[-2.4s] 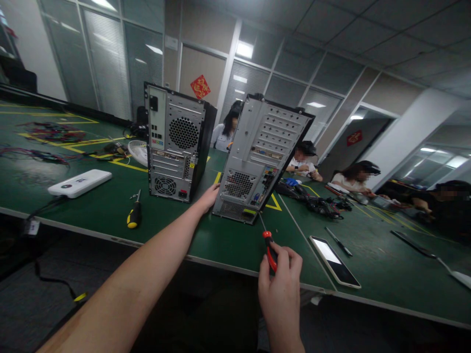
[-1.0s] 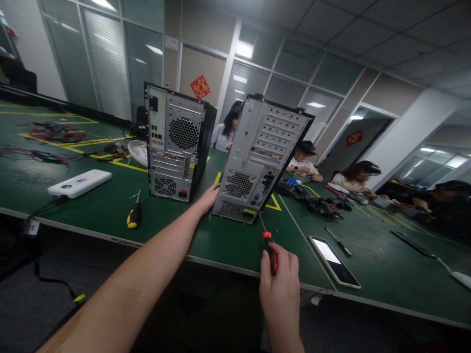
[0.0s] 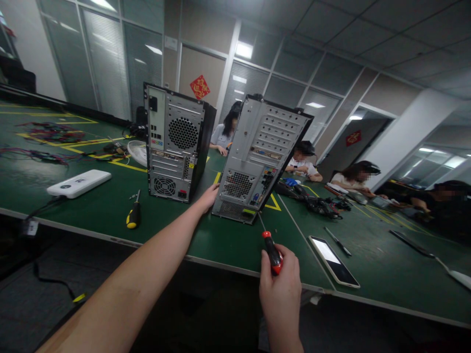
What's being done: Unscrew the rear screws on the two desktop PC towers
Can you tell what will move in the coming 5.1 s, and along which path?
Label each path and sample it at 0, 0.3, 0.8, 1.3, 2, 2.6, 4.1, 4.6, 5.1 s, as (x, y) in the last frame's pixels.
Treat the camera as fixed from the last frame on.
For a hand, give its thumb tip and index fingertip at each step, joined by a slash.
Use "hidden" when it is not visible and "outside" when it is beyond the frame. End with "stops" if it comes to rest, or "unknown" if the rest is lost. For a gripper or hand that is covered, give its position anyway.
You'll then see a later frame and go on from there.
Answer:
right hand: (268, 252)/(271, 245) (268, 254)/(267, 246) (268, 253)/(269, 246) (267, 255)/(269, 248) (268, 252)/(270, 245) (267, 254)/(267, 245) (261, 247)/(264, 250) (261, 248)/(264, 253) (260, 247)/(264, 249)

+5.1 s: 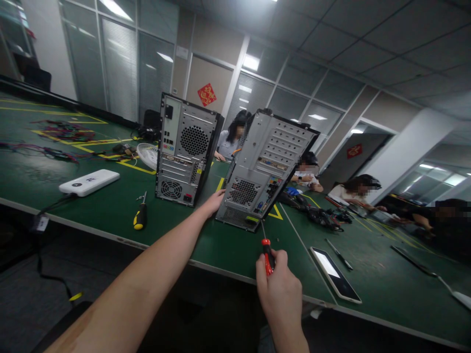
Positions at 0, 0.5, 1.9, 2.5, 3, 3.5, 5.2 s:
red and black screwdriver: (267, 250) (268, 250) (280, 264) (286, 264) (287, 264) (290, 275) hidden
small metal screw: (278, 240) (278, 240) (278, 240) (278, 240) (276, 238) (262, 236) (230, 240)
left hand: (230, 193)/(230, 190) (231, 192)/(231, 190) (231, 193)/(231, 190) (231, 192)/(230, 190) (231, 192)/(230, 190) (218, 193)/(218, 194) (230, 238)/(230, 235)
right hand: (264, 255)/(267, 258) (265, 256)/(268, 258) (279, 270)/(283, 271) (284, 269)/(287, 271) (285, 267)/(287, 270) (292, 282)/(295, 282) unknown

